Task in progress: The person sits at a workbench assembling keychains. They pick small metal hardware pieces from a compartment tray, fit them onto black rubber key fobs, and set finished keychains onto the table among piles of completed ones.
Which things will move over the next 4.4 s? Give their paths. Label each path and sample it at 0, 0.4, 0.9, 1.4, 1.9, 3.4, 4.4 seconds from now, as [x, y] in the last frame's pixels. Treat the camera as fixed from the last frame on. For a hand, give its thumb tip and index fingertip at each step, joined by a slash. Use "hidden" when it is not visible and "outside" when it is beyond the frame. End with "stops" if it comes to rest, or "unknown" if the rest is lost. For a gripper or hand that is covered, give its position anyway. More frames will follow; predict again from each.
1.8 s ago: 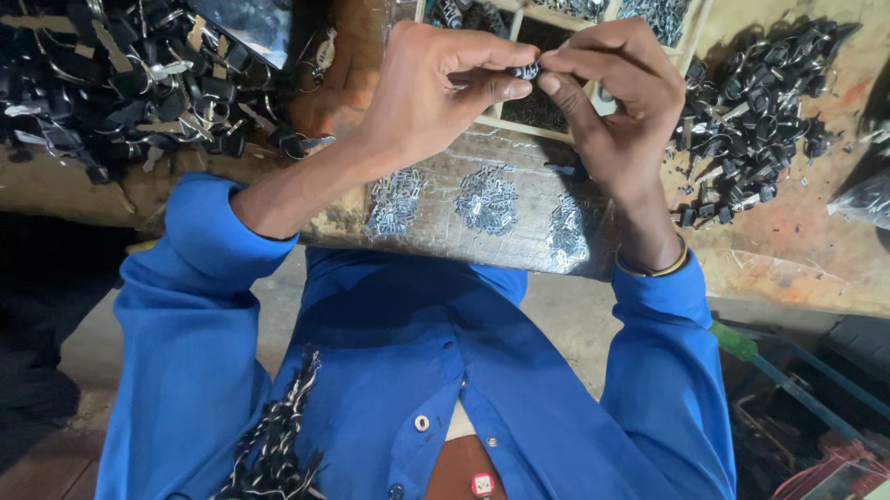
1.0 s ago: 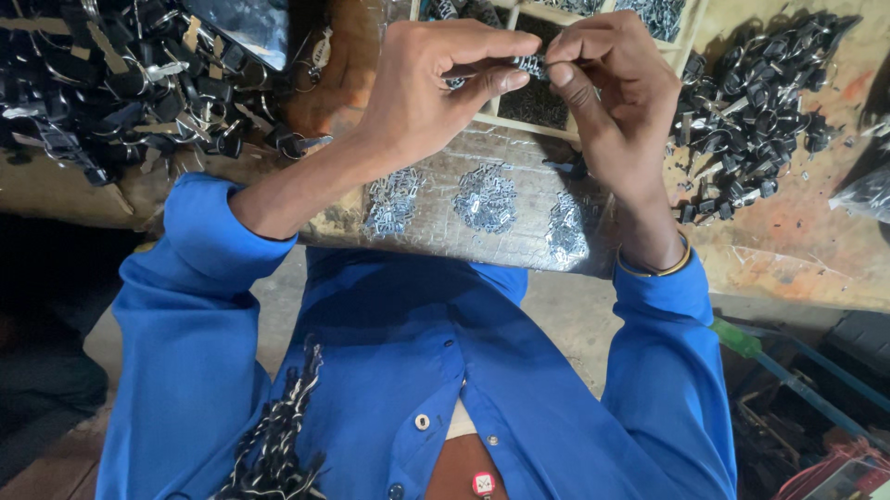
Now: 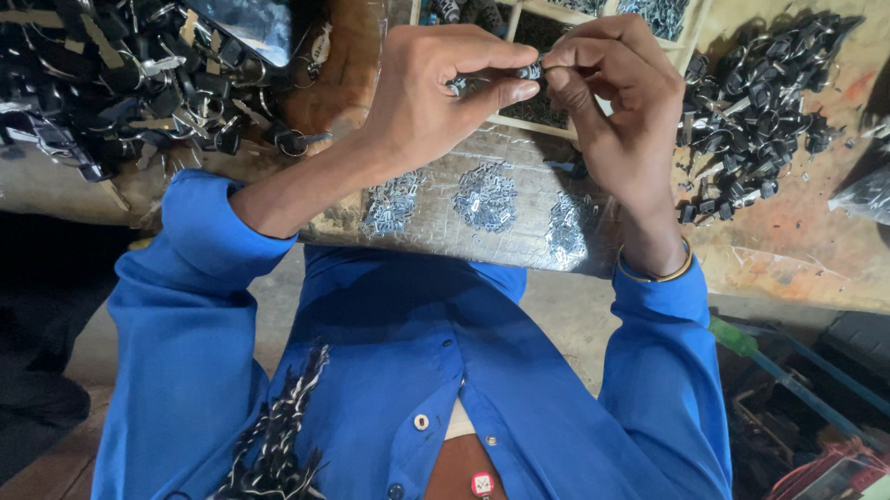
left hand: [529, 87]/[533, 53] [529, 91]/[534, 57] [525, 93]/[528, 59] [519, 85]/[524, 52] [512, 79]/[520, 43] [519, 76]/[531, 45] [520, 83]/[523, 68]

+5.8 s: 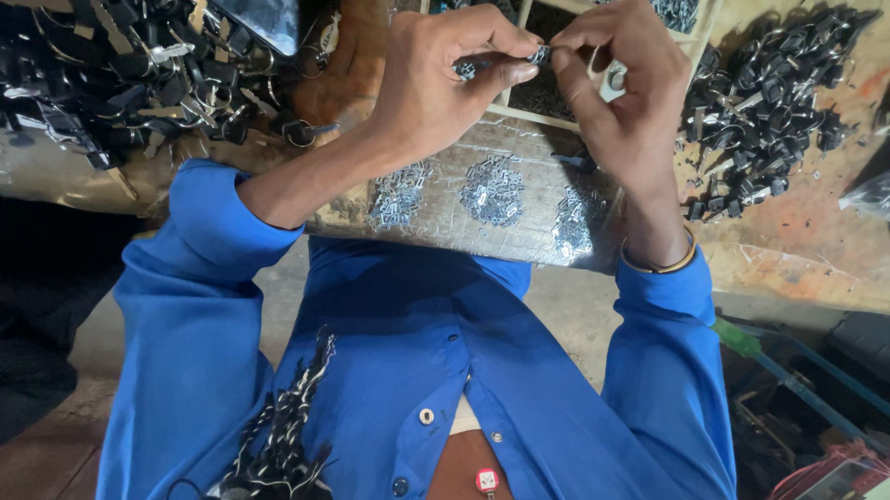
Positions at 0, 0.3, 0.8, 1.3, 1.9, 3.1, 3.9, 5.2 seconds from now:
small metal lock cylinder with blue end: [538, 56] [540, 54] [541, 63] [491, 197] [451, 305] [473, 304] [470, 298] [473, 305]
right hand: [564, 53]/[567, 47] [563, 51]/[563, 37] [651, 94]/[640, 59] [555, 243]/[570, 228] [507, 313]/[549, 288] [479, 316]/[487, 314] [512, 312]/[515, 313] [501, 311]/[505, 296]

